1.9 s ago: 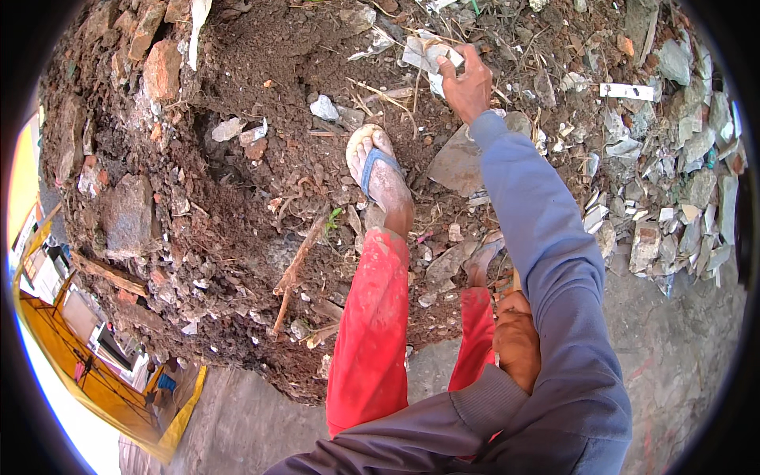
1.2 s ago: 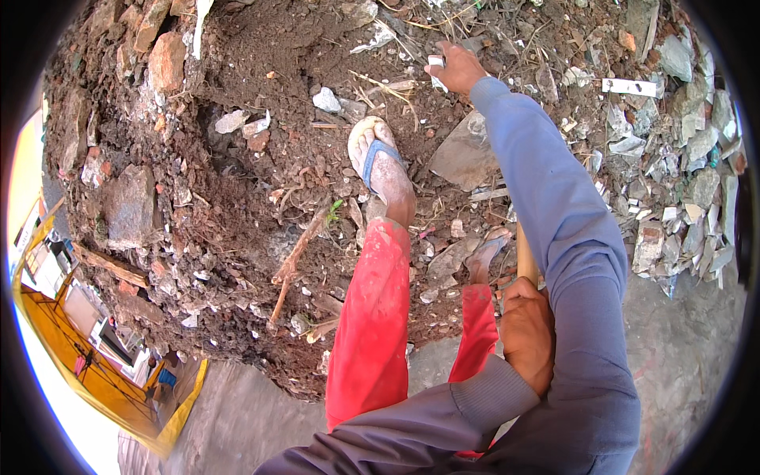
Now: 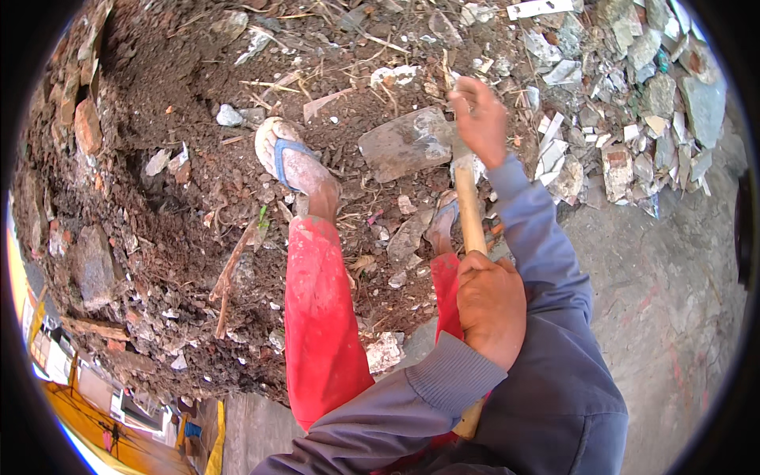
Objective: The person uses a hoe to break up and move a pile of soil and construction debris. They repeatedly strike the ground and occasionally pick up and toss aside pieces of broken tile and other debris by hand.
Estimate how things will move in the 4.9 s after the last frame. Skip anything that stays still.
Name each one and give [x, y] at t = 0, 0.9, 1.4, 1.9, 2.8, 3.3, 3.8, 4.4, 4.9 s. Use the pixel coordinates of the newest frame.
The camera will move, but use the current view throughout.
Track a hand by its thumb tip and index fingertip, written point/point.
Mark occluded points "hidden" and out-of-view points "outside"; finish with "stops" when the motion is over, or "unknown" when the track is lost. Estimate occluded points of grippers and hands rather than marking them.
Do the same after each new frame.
hoe with wooden handle: [471, 220] [479, 229] [476, 219] [490, 133] hidden outside [442, 113] [447, 68] [446, 71]
long pinkish tile with pointed end: [327, 103] [545, 140] [570, 155] stops
left hand: [496, 266]/[468, 276] [491, 289]/[483, 281] [496, 278]/[489, 276] [531, 227]/[455, 169] unknown
right hand: [465, 103]/[475, 89] [586, 174]/[587, 169] [489, 186]/[465, 201] [474, 194]/[487, 173] outside [333, 134]/[354, 115] [495, 272]/[506, 262] [543, 271]/[557, 245] [523, 267]/[536, 242]

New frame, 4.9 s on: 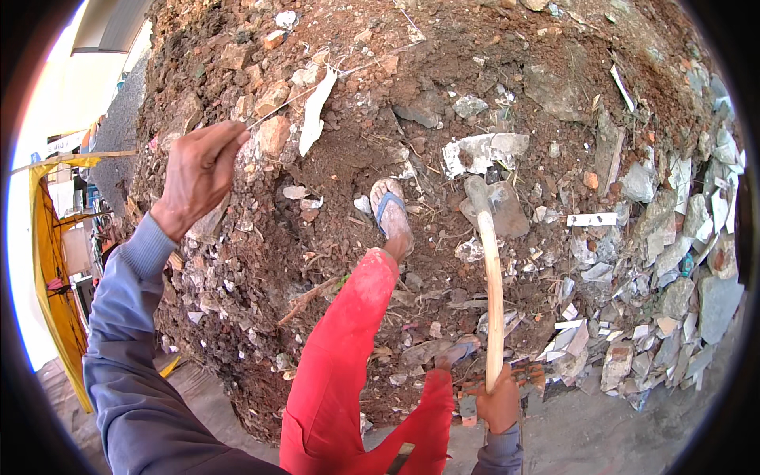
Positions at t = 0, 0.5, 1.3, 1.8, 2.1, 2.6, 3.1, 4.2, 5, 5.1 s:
hoe with wooden handle: [490, 255] [491, 270] [468, 271] outside [389, 53] [444, 234] outside [438, 198] [479, 347] [484, 345]
thin bent wire: [321, 81] [254, 210] stops
left hand: [241, 136]/[240, 137] [80, 406]/[81, 409] [484, 312]/[474, 312] outside [396, 91]/[385, 97] [471, 284]/[463, 278] [444, 34]/[429, 33] [457, 240]/[453, 240] [492, 368]/[487, 372] [503, 384]/[499, 387]
right hand: [483, 386]/[498, 374] [481, 364]/[495, 350] [453, 385]/[461, 382] [412, 127]/[427, 126] [407, 216]/[418, 209] [463, 361]/[473, 361] [460, 177]/[473, 175] [450, 340]/[460, 336] [496, 445]/[500, 443] [500, 455]/[504, 454]

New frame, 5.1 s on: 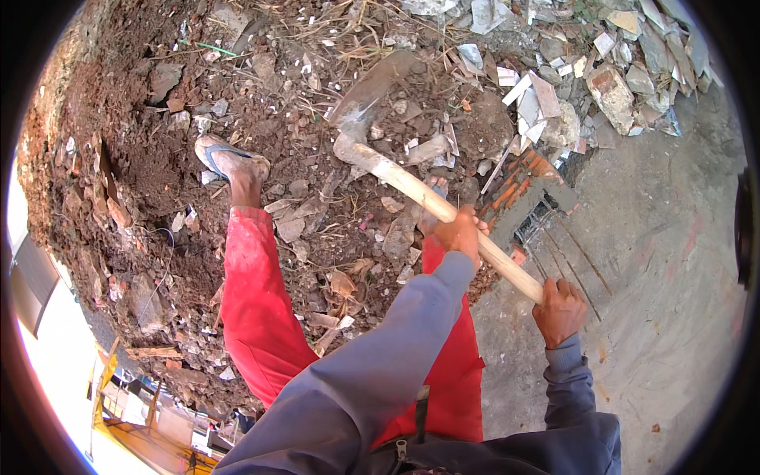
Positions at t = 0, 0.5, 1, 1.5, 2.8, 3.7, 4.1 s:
hoe with wooden handle: [404, 182] [240, 103] [462, 139] [311, 150] [234, 76] [228, 31] [255, 25]
bunch of dry twigs and debris: hidden hidden [416, 107] [416, 107] [416, 107] [575, 123] [579, 144]
left hand: [473, 208]/[470, 214] [296, 102]/[293, 107] [501, 181]/[482, 177] [352, 147]/[349, 151] [245, 82]/[241, 90] [234, 46]/[226, 50] [263, 41]/[255, 47]
right hand: [548, 299]/[552, 295] [400, 188]/[410, 176] [535, 277]/[541, 271] [450, 232]/[458, 220] [472, 166]/[491, 138] [592, 158]/[602, 154] [490, 189]/[492, 187]

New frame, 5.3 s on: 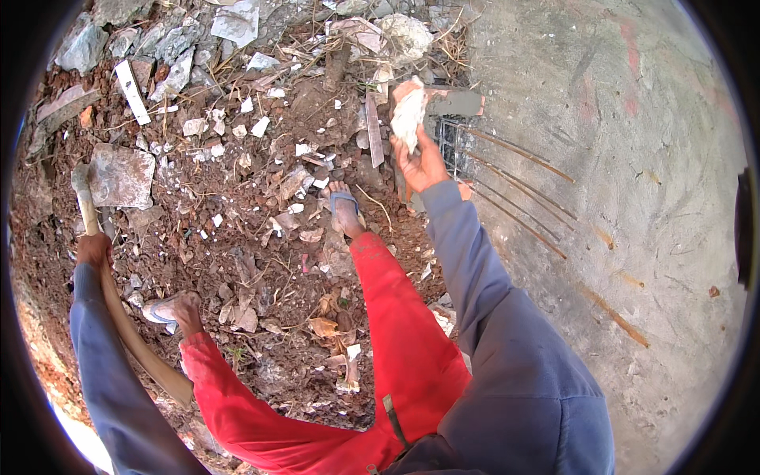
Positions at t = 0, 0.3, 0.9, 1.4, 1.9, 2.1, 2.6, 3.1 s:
hoe with wooden handle: [91, 228] [90, 230] [125, 241] [243, 277] [167, 291] [138, 278] [305, 186] [136, 235]
oblong white plaster chunk: [408, 115] [439, 70] stops
left hand: [104, 241]/[104, 250] [102, 238]/[104, 249] [152, 242]/[153, 249] [274, 253]/[275, 259] [195, 261]/[196, 268] [160, 257]/[162, 258] [349, 192]/[346, 195] [173, 229]/[168, 239]
right hand: [413, 129]/[400, 130] [349, 167]/[350, 161] [218, 339]/[218, 303] [380, 272]/[371, 263] [307, 260]/[302, 251] [247, 272]/[243, 260] [453, 238]/[454, 232] [272, 280]/[280, 263]

